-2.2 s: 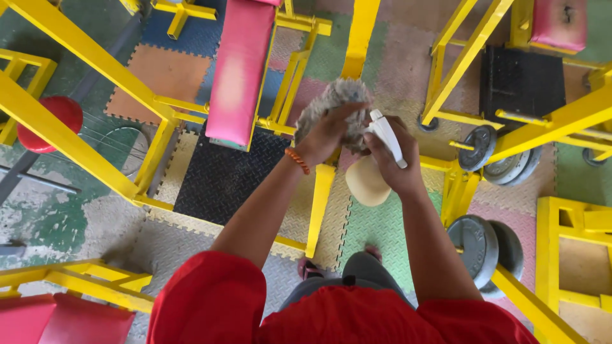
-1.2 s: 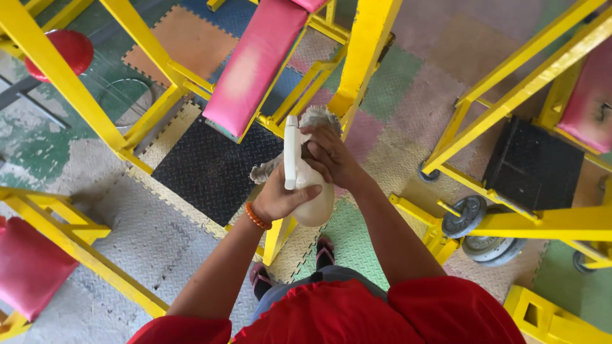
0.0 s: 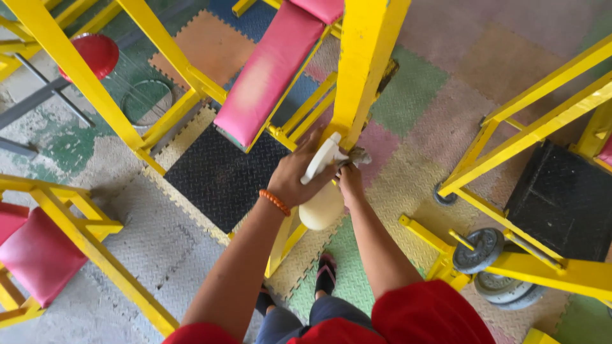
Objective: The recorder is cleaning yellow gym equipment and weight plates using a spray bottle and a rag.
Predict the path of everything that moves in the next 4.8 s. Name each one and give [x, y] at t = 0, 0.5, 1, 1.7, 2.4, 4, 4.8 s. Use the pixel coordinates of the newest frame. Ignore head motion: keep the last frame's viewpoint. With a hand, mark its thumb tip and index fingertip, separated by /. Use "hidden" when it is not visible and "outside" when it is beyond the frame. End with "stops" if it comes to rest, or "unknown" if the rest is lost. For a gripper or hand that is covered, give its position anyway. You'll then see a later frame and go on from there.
white spray bottle: [322, 186] [319, 183] [322, 185] [226, 273] [157, 301] [184, 199] [124, 187]
grey rag: [354, 158] [359, 150] [358, 144] [291, 185] [300, 199] [320, 236] [228, 217]
left hand: [333, 172]/[333, 149] [328, 170]/[331, 156] [330, 170]/[331, 147] [233, 261]/[242, 227] [164, 292]/[168, 268] [198, 195]/[204, 177] [133, 178]/[142, 167]
right hand: [341, 171]/[335, 168] [346, 148]/[343, 145] [356, 143]/[349, 137] [284, 199]/[283, 180] [287, 197]/[295, 192] [311, 233]/[318, 236] [229, 217]/[238, 217]

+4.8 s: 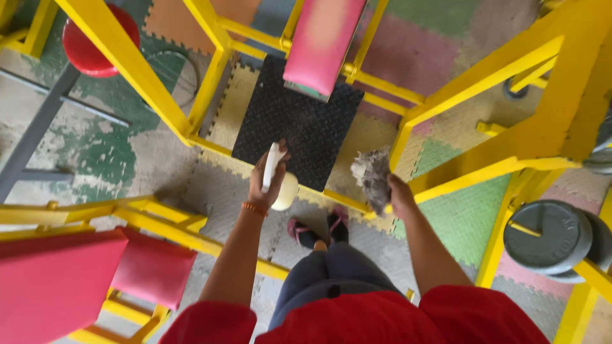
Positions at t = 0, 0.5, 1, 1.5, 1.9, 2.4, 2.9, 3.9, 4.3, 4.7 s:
white spray bottle: [277, 178] [269, 169] [210, 135] [225, 133] [255, 118] [254, 114] [250, 114] [236, 110] [238, 109] [242, 114]
grey rag: [373, 177] [316, 122] [250, 118] [267, 121] [294, 109] [299, 110] [259, 123] [340, 81] [268, 53] [304, 111]
left hand: [282, 165]/[286, 151] [278, 167]/[281, 149] [214, 142]/[222, 127] [228, 137]/[232, 128] [257, 122]/[257, 112] [260, 115]/[257, 105] [253, 117]/[250, 111] [241, 108]/[242, 101] [243, 107]/[243, 98] [245, 114]/[245, 104]
right hand: [380, 175]/[378, 175] [338, 118]/[326, 117] [261, 121]/[260, 121] [269, 130]/[267, 130] [290, 112]/[289, 113] [289, 119]/[293, 113] [253, 137]/[253, 131] [325, 73]/[336, 67] [250, 63]/[257, 49] [294, 124]/[295, 113]

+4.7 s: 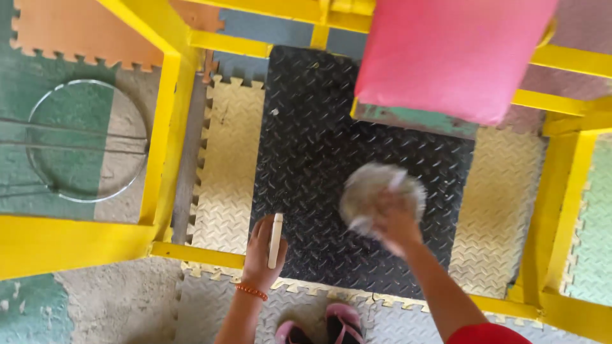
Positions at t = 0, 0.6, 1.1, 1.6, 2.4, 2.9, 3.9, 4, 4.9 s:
white spray bottle: [274, 244] [287, 232] [275, 254] outside hidden hidden hidden hidden hidden
grey rag: [382, 199] [401, 195] [285, 240] outside hidden hidden hidden hidden hidden
left hand: [279, 241]/[277, 218] [296, 229]/[294, 206] [282, 245]/[286, 224] outside unknown
right hand: [366, 224]/[364, 203] [377, 214]/[379, 192] [286, 263]/[280, 251] outside unknown

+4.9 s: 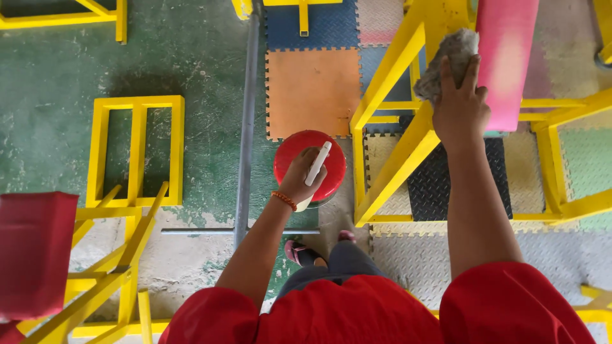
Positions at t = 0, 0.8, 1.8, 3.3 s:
white spray bottle: [313, 174] [295, 159] [257, 160] [244, 169]
grey rag: [449, 63] [353, 149] [305, 123] [285, 143]
left hand: [322, 169]/[327, 155] [305, 147]/[305, 139] [266, 154]/[262, 142] [251, 151]/[241, 150]
right hand: [442, 98]/[446, 59] [365, 138]/[364, 129] [294, 134]/[297, 120] [288, 144]/[283, 152]

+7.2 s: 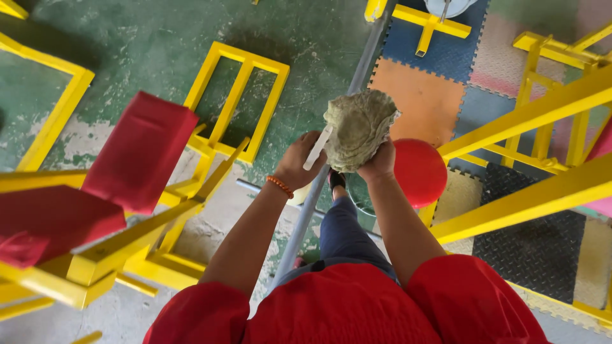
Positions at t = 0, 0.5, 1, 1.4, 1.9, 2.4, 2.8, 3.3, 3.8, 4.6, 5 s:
white spray bottle: [312, 161] [360, 94] [359, 65] [360, 27] outside outside outside outside outside outside outside
grey rag: [359, 128] [390, 80] [386, 73] [390, 37] outside outside outside outside outside outside outside
left hand: [324, 151]/[326, 135] [370, 87]/[373, 71] [369, 57]/[375, 42] [370, 18]/[376, 6] outside outside outside outside outside outside outside
right hand: [374, 131]/[358, 126] [408, 87]/[393, 78] [407, 72]/[391, 64] [410, 36]/[396, 28] outside outside outside outside outside outside outside

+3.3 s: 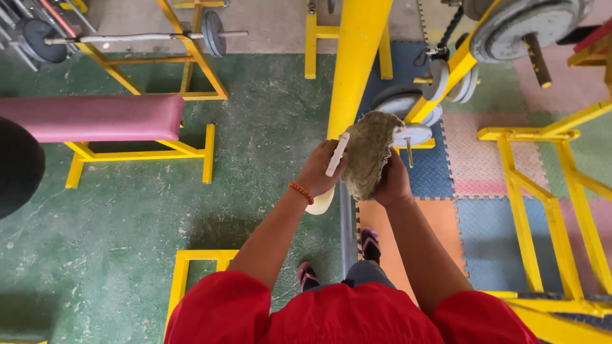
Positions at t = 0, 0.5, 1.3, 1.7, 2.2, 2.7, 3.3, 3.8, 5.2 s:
white spray bottle: [330, 170] [379, 116] outside [385, 57] [338, 86] [346, 104] [370, 92] [510, 69] [508, 84]
grey rag: [370, 152] [432, 70] outside outside [391, 68] [395, 98] [412, 18] [568, 30] [557, 28]
left hand: [342, 158]/[344, 148] [392, 96]/[393, 87] outside [397, 46]/[402, 28] [350, 78]/[357, 64] [361, 99]/[367, 86] [382, 80]/[384, 64] [522, 71]/[522, 43] [527, 76]/[531, 63]
right hand: [390, 142]/[370, 139] [447, 70]/[434, 64] outside outside [389, 77]/[376, 65] [385, 100]/[404, 94] [434, 35]/[427, 24] [556, 53]/[573, 29] [558, 45]/[567, 22]

